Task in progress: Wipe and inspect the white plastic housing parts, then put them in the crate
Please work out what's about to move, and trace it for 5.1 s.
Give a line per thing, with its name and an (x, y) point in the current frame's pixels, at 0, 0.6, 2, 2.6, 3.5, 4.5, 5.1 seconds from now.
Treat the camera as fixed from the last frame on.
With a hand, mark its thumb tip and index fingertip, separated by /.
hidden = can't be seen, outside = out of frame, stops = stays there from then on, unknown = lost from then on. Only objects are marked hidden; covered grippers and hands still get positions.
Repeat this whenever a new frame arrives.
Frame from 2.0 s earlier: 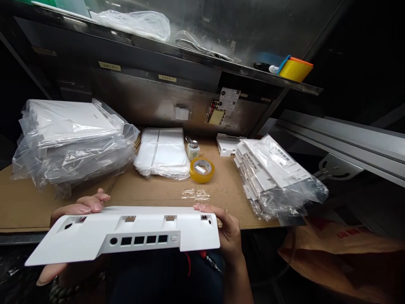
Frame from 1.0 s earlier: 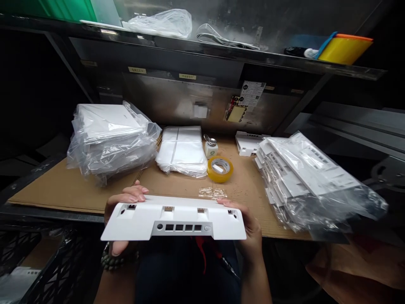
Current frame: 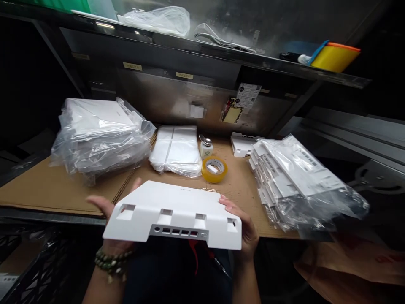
white plastic housing: (175, 211) (166, 205) (158, 195) (147, 199) (143, 197) (134, 194) (150, 196)
small white wipe: (213, 169) (213, 169) (213, 169) (211, 168) (209, 141) (209, 136) (159, 193)
left hand: (95, 200)/(145, 177) (81, 212)/(134, 177) (140, 212)/(140, 203) (128, 209)/(131, 202) (129, 209)/(132, 202) (125, 209)/(126, 202) (144, 214)/(148, 205)
right hand: (229, 222)/(228, 212) (228, 220)/(221, 208) (228, 169)/(226, 166) (212, 170)/(213, 170) (203, 143)/(208, 140) (210, 137)/(211, 137) (166, 195)/(161, 188)

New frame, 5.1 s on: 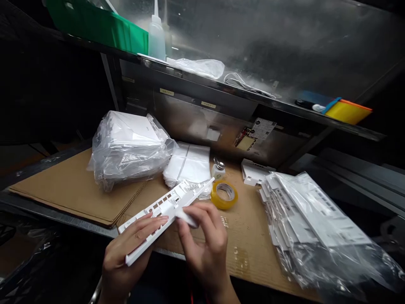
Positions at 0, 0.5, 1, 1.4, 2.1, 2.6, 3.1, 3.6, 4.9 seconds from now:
white plastic housing: (166, 215) (171, 222) (171, 223) (177, 215) (190, 199) (180, 208) (176, 209) (168, 210) (165, 235)
small white wipe: (185, 217) (220, 196) (229, 195) (184, 221) (240, 226) (170, 253) (156, 258) (205, 230) (231, 200)
left hand: (156, 234)/(165, 226) (159, 242)/(169, 236) (165, 244)/(171, 239) (161, 237)/(171, 230) (116, 210)/(157, 183) (163, 201)/(157, 183) (156, 202)/(148, 184) (138, 199)/(151, 190) (135, 231)/(136, 209)
right hand: (185, 219)/(183, 210) (219, 198)/(217, 197) (230, 195)/(227, 195) (194, 223)/(191, 222) (237, 226)/(238, 221) (170, 260)/(167, 252) (160, 263)/(155, 257) (206, 234)/(204, 230) (236, 201)/(233, 197)

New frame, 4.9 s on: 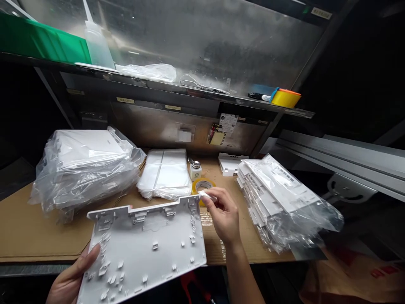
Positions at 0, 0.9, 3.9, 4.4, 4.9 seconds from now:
white plastic housing: (147, 249) (168, 201) hidden hidden (227, 229)
small white wipe: (204, 196) (183, 196) hidden (201, 190) hidden
left hand: (108, 256)/(110, 232) (171, 203)/(161, 187) unknown
right hand: (207, 196)/(205, 192) (178, 196)/(174, 185) unknown

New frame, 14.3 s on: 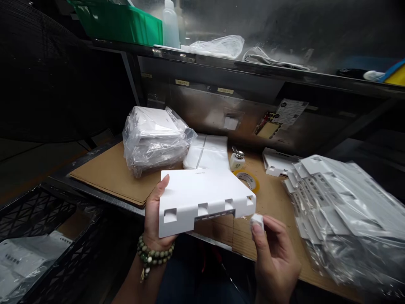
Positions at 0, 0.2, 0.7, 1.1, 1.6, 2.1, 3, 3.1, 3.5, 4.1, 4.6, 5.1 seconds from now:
white plastic housing: (204, 196) (209, 198) (212, 211) (219, 217) (226, 214) (224, 212) (215, 210) (216, 209) (219, 200) (211, 194) (208, 195) (187, 195)
small white wipe: (257, 222) (283, 221) (274, 217) (289, 225) (324, 251) (259, 227) (274, 213) (261, 210) (253, 225) (198, 239) (206, 238) (266, 218)
left hand: (169, 178)/(186, 172) (153, 181)/(188, 172) (150, 193)/(195, 179) (196, 200)/(195, 195) (209, 216)/(219, 212) (206, 222)/(223, 218) (204, 216)/(211, 211) (204, 218)/(212, 215) (184, 183)/(193, 180) (188, 181)/(186, 168) (187, 182)/(187, 171) (160, 181)/(168, 180)
right hand: (256, 224)/(260, 219) (287, 220)/(279, 214) (277, 218)/(269, 212) (294, 228)/(288, 222) (333, 251)/(323, 244) (256, 230)/(258, 219) (270, 214)/(269, 204) (258, 213)/(256, 202) (250, 226)/(248, 216) (193, 239)/(194, 230) (198, 237)/(197, 232) (260, 216)/(260, 212)

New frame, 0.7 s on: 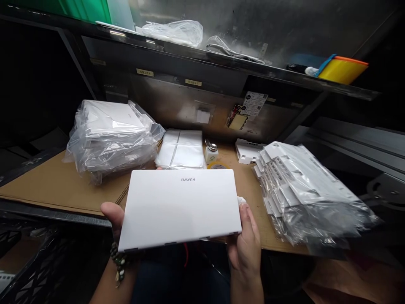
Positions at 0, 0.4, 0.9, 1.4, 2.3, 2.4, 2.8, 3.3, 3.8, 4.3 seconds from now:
white plastic housing: (182, 207) (192, 211) (196, 207) (193, 207) (183, 206) (183, 205) (189, 195) (182, 190) (179, 191) (158, 195)
small white wipe: (241, 202) (254, 206) (277, 223) (224, 214) (237, 199) (226, 198) (219, 213) (164, 240) (174, 236) (233, 204)
left hand: (104, 201)/(162, 177) (164, 199)/(167, 193) (178, 213)/(188, 207) (175, 220)/(191, 213) (172, 214)/(179, 208) (172, 216)/(180, 211) (153, 183)/(165, 178) (154, 181)/(153, 167) (153, 181)/(155, 169) (122, 185)/(135, 182)
right hand: (243, 203)/(238, 198) (256, 208)/(253, 204) (283, 221)/(278, 217) (223, 217)/(223, 207) (233, 201)/(233, 191) (223, 201)/(222, 191) (217, 215)/(215, 206) (159, 241)/(159, 231) (166, 237)/(163, 232) (228, 204)/(228, 199)

